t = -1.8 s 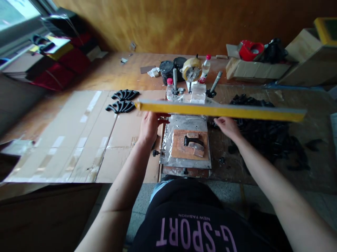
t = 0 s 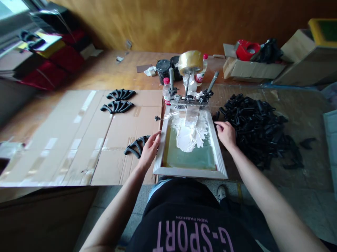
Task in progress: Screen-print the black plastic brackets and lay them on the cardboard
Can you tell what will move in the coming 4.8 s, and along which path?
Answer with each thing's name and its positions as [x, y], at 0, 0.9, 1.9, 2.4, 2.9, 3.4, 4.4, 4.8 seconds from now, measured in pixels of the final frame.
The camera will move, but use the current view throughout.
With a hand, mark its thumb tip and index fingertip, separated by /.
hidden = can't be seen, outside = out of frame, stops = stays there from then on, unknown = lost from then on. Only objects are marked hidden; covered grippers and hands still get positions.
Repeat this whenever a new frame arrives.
screen-printing frame with yellow edge: [190, 143] [187, 141] [206, 94] [206, 94] [208, 97] [187, 141] [190, 140] [212, 97]
ink-covered squeegee: [192, 117] [187, 144] hidden hidden hidden [190, 124] [189, 90] [189, 90]
black plastic bracket: hidden hidden [168, 152] [125, 156] stops
black plastic bracket: hidden hidden hidden [222, 138] [188, 141] hidden hidden [188, 140]
left hand: [160, 137]/[162, 133] [165, 143]/[163, 137] [171, 150]/[176, 154] [134, 152]/[135, 162] [141, 99]/[159, 99] [165, 145]/[163, 139] [155, 132]/[162, 132] [149, 104]/[159, 103]
right hand: [214, 123]/[211, 118] [189, 148]/[185, 146] [184, 150]/[182, 151] [223, 142]/[220, 136] [191, 143]/[187, 140] [191, 126]/[191, 120] [202, 108]/[204, 98] [195, 140]/[198, 140]

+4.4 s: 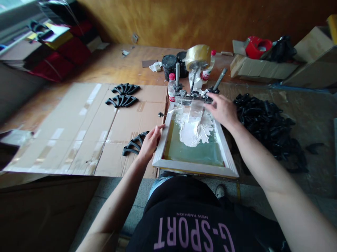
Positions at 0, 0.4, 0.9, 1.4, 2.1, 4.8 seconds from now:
screen-printing frame with yellow edge: [193, 138] [218, 94] [207, 98] [207, 98] [207, 98] [193, 138]
bunch of black plastic brackets: [143, 138] [143, 138] [143, 138] [136, 137] [132, 132] [126, 113]
black plastic bracket: [135, 144] [135, 144] [135, 144] [135, 144] [127, 135] [114, 114]
black plastic bracket: [130, 150] [130, 150] [130, 150] [116, 151] [112, 136] [108, 115]
black plastic bracket: hidden [191, 137] [144, 158] [152, 134] stops
left hand: [159, 127]/[166, 127] [155, 98]/[165, 98] [137, 152]/[145, 155] [125, 147]/[131, 155] [137, 143]/[133, 136] [165, 133]/[167, 130]
right hand: [208, 105]/[210, 95] [198, 138]/[201, 138] [148, 158]/[149, 156] [136, 148]/[141, 144] [138, 144]/[138, 140] [218, 124]/[218, 119]

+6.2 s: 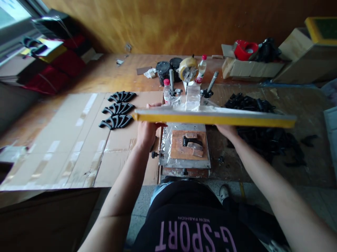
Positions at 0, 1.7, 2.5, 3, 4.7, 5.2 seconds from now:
screen-printing frame with yellow edge: [205, 115] [192, 141] [189, 141] [195, 134] [207, 98] [207, 98]
ink-covered squeegee: [193, 97] [193, 97] [187, 143] [194, 100] stops
left hand: [149, 104]/[160, 106] [161, 134]/[165, 133] [168, 144]/[166, 139] [152, 123]/[163, 126] unknown
right hand: [211, 118]/[212, 121] [212, 131]/[208, 127] [194, 145]/[189, 146] [214, 101]/[215, 96] [232, 131]/[229, 132] [215, 147]/[212, 143]

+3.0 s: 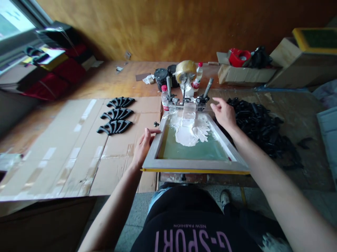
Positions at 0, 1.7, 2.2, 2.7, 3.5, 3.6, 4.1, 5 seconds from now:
screen-printing frame with yellow edge: [190, 140] [199, 106] [199, 106] [199, 106] [189, 145] [187, 149] [184, 147] [200, 108]
ink-covered squeegee: [189, 113] [189, 113] [189, 113] [189, 113] [189, 113] [189, 113] [184, 149] [186, 96]
black plastic bracket: hidden hidden hidden [217, 141] hidden hidden hidden [127, 158]
right hand: [209, 107]/[210, 102] [228, 136]/[226, 136] [213, 151]/[209, 148] [216, 143]/[213, 141] [212, 133]/[208, 132] [209, 128]/[209, 124] [192, 149]/[188, 152] [201, 133]/[204, 134]

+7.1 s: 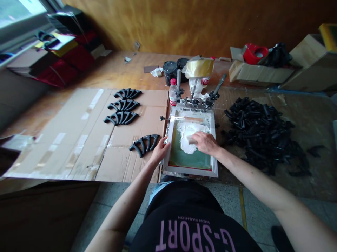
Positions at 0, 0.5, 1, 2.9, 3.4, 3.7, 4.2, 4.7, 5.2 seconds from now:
screen-printing frame with yellow edge: [192, 141] [191, 141] [214, 112] [217, 101] [217, 101] [217, 105] [191, 142] [192, 142] [200, 136]
ink-covered squeegee: [192, 139] [191, 145] [205, 91] [205, 91] [205, 91] [205, 91] [194, 128] [190, 145] [191, 89]
black plastic bracket: hidden hidden [194, 142] hidden [132, 155] stops
black plastic bracket: hidden hidden hidden [247, 138] [192, 142] [194, 143] hidden hidden hidden
left hand: [170, 143]/[168, 138] [171, 143]/[168, 137] [154, 102]/[166, 105] unknown
right hand: [195, 141]/[192, 141] [192, 147]/[189, 144] [211, 128]/[212, 128] [243, 136]/[241, 133] [197, 145]/[190, 142] [207, 139]/[204, 137] [193, 130]/[193, 126] [197, 147]/[193, 148] [223, 107]/[222, 105]

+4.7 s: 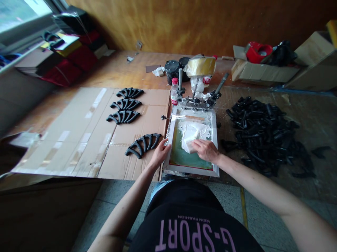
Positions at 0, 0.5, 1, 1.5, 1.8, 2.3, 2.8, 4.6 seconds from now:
screen-printing frame with yellow edge: [193, 141] [201, 136] [216, 99] [216, 99] [216, 99] [216, 99] [216, 99] [195, 141]
ink-covered squeegee: [191, 144] [192, 88] stops
black plastic bracket: [158, 139] [158, 139] [158, 139] [158, 139] [158, 139] [158, 139] [139, 135] [135, 131]
black plastic bracket: [152, 141] [152, 141] [152, 141] [152, 141] [152, 141] [152, 141] [133, 133] [129, 130]
black plastic bracket: [145, 143] [145, 143] [145, 143] [145, 143] [145, 143] [145, 143] [126, 132] [123, 130]
black plastic bracket: [138, 146] [138, 146] [138, 146] [138, 146] [138, 146] [130, 139] [117, 131] [117, 131]
black plastic bracket: [132, 151] [132, 151] [132, 151] [120, 161] [115, 148] [109, 140] [103, 131] [111, 134]
black plastic bracket: hidden hidden [189, 140] [155, 137] [154, 138] [155, 139] [152, 141] hidden
left hand: [171, 145]/[169, 140] [154, 120]/[168, 122] [183, 142]/[189, 146] [129, 158]/[135, 163] [127, 146]/[129, 153] [139, 148]/[134, 141] [127, 140]/[124, 134] [165, 132]/[170, 134]
right hand: [197, 146]/[193, 147] [224, 106]/[224, 104] [193, 143]/[195, 143] [148, 148]/[149, 145] [138, 151]/[144, 146] [140, 149]/[143, 143] [148, 145]/[146, 141] [218, 133]/[213, 129]

